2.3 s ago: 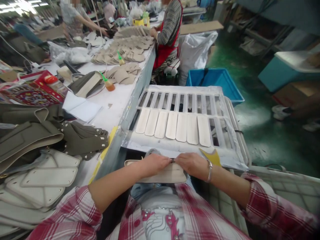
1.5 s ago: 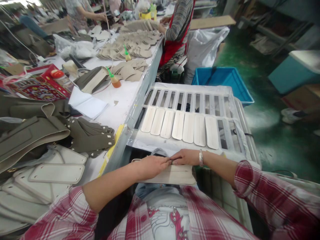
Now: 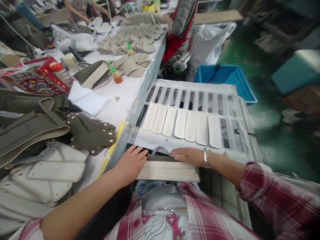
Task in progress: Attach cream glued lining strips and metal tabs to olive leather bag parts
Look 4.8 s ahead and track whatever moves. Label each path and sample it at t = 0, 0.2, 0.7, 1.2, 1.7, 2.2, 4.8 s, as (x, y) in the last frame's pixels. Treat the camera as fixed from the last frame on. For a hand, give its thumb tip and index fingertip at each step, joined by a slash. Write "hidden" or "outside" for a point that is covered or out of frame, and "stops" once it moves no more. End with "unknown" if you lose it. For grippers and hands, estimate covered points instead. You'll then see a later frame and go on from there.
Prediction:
olive leather bag with cream lining strip: (167, 170) (166, 173) (164, 175) (165, 174) (165, 172) (165, 173) (161, 166)
left hand: (145, 167)/(152, 161) (176, 187)/(179, 177) (182, 186)/(181, 187) (183, 188)/(181, 184) (183, 185)/(183, 185) (184, 180)/(182, 180) (153, 171)/(153, 168)
right hand: (178, 159)/(171, 155) (199, 182)/(193, 170) (198, 187)/(196, 189) (198, 190)/(196, 189) (199, 187)/(197, 188) (198, 184)/(198, 188) unknown

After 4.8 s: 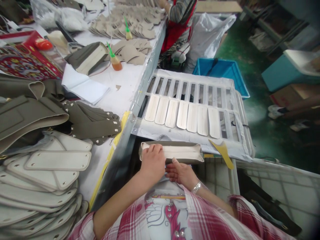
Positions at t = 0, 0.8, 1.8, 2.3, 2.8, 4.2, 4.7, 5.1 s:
olive leather bag with cream lining strip: (171, 153) (169, 150) (174, 155) (174, 159) (180, 158) (173, 154) (175, 154) (174, 157)
yellow plastic scraper: (222, 152) (222, 152) (222, 152) (223, 151) (223, 153) (204, 157) (205, 158) (203, 155)
left hand: (164, 157)/(164, 155) (146, 156)/(145, 158) (146, 153)/(147, 147) (190, 167)/(191, 147) (198, 169)/(198, 146) (193, 134)/(202, 155) (199, 141)/(204, 153) (196, 143)/(188, 154)

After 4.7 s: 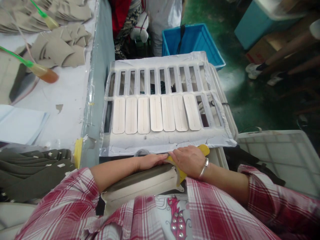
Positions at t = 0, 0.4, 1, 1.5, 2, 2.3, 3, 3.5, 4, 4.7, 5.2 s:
olive leather bag with cream lining strip: (141, 187) (142, 188) (144, 192) (145, 189) (146, 198) (143, 194) (142, 195) (130, 172) (139, 187) (138, 192) (139, 195)
yellow plastic scraper: (186, 162) (184, 159) (185, 164) (205, 170) (217, 211) (210, 203) (199, 194) hidden hidden (192, 205) (207, 206)
left hand: (169, 154)/(177, 169) (166, 158)/(163, 171) (168, 165)/(172, 171) (174, 168)/(171, 163) (183, 206)/(174, 163) (179, 194)/(176, 162) (174, 189)/(181, 166) (167, 165)/(175, 156) (177, 198)/(173, 165) (169, 196)/(170, 167) (175, 199)/(172, 170)
right hand: (170, 154)/(176, 159) (165, 155)/(172, 157) (166, 159)/(173, 163) (197, 157)/(201, 167) (210, 210)/(202, 201) (205, 207)/(198, 194) (185, 190)/(184, 187) unknown

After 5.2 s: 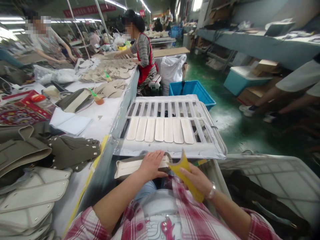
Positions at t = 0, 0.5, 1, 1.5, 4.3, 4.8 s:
olive leather bag with cream lining strip: (142, 167) (141, 166) (141, 165) (134, 169) (141, 166) (144, 168)
yellow plastic scraper: (186, 176) (179, 145) (179, 148) (162, 148) (143, 154) (135, 197)
left hand: (166, 174)/(165, 152) (166, 175)/(166, 154) (166, 175)/(164, 153) (155, 172)/(152, 154) (116, 161)/(123, 159) (116, 165)/(122, 161)
right hand: (178, 166)/(180, 167) (171, 141)/(170, 142) (171, 146)/(171, 146) (155, 147)/(154, 152) (135, 150)/(141, 152) (127, 190)/(133, 191)

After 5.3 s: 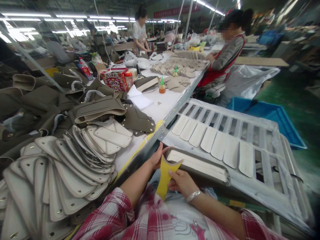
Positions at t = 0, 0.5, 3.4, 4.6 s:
olive leather bag with cream lining strip: (197, 169) (196, 162) (203, 171) (202, 167)
yellow plastic scraper: (166, 177) (164, 182) hidden (237, 184)
left hand: (162, 142)/(175, 147) (164, 143)/(175, 146) (172, 155)/(173, 147) (159, 149)/(156, 146)
right hand: (167, 171)/(167, 173) (168, 164)/(166, 169) unknown

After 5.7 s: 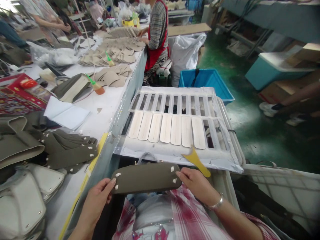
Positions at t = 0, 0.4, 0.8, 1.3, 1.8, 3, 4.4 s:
left hand: (116, 180)/(113, 188) (115, 180)/(111, 190) (111, 179)/(108, 188) (110, 181)/(106, 189) (120, 176)/(115, 166) (179, 186)/(176, 165) (172, 175)/(173, 161)

